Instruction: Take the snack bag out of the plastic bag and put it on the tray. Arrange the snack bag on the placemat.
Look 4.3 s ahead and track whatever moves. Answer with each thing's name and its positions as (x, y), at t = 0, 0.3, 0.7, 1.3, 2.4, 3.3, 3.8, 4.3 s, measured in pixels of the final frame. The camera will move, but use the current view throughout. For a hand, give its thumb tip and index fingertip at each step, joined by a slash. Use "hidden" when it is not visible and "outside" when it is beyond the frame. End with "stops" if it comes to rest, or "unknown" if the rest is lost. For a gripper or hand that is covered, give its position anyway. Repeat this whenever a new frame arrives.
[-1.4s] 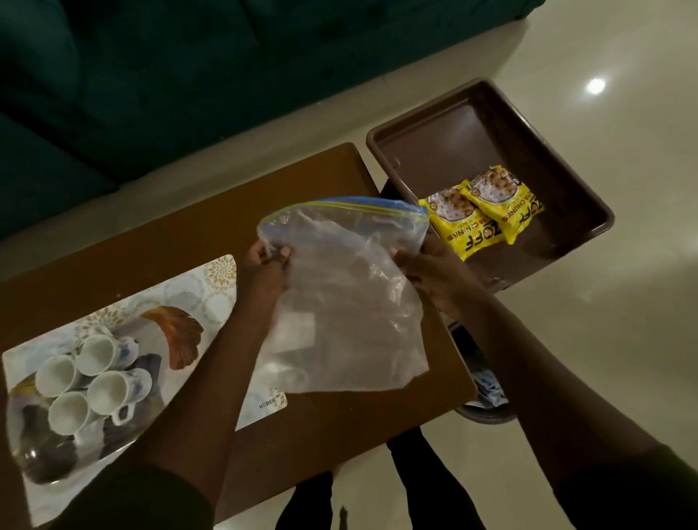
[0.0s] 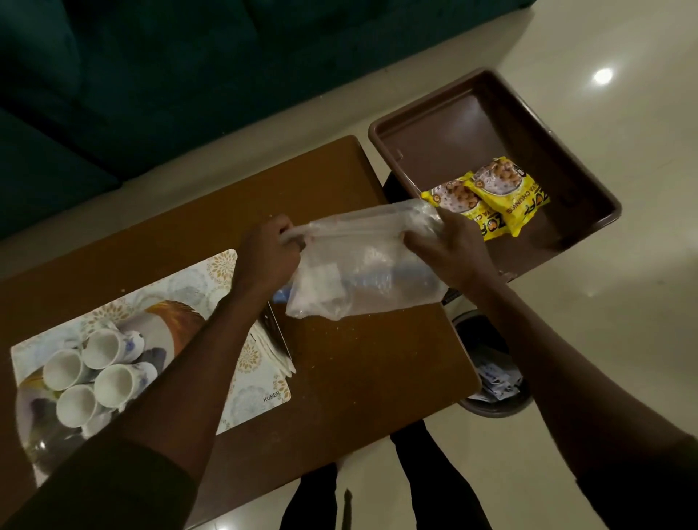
clear zip plastic bag: (365, 260) (368, 263) (367, 278) (528, 353) (479, 352) stops
yellow Zoff snack bag: (464, 204) (464, 204) (464, 204) (464, 204) (464, 204) (470, 192) (484, 202) (379, 176)
yellow Zoff snack bag: (507, 192) (507, 192) (507, 192) (507, 192) (507, 192) (515, 181) (537, 180) (479, 130)
left hand: (302, 237)/(295, 243) (350, 247)/(349, 245) (362, 270)/(368, 271) (491, 332)/(489, 333) (458, 215)/(454, 210) (499, 197)/(477, 208) (483, 212)/(466, 202) (375, 196)/(350, 178)
right hand: (404, 232)/(410, 224) (406, 243)/(405, 231) (353, 308)/(375, 260) (544, 354)/(570, 342) (560, 220)/(560, 207) (512, 190)/(519, 196) (539, 186)/(544, 178) (487, 145)/(485, 139)

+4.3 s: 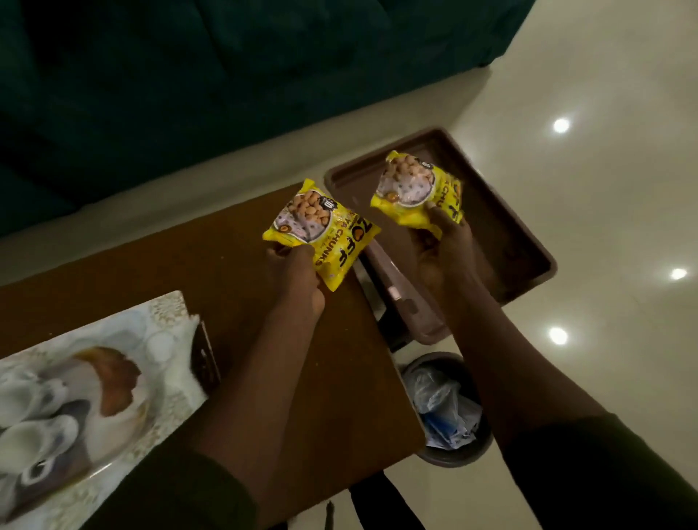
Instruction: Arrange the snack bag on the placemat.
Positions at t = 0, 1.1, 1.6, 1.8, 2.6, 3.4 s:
yellow Zoff snack bag: (322, 232) outside outside outside outside outside
yellow Zoff snack bag: (419, 192) outside outside outside (130, 377) (123, 390)
left hand: (315, 252)/(293, 231) outside outside outside outside outside
right hand: (422, 209)/(424, 201) outside outside outside (104, 360)/(122, 348) (114, 375)/(123, 344)

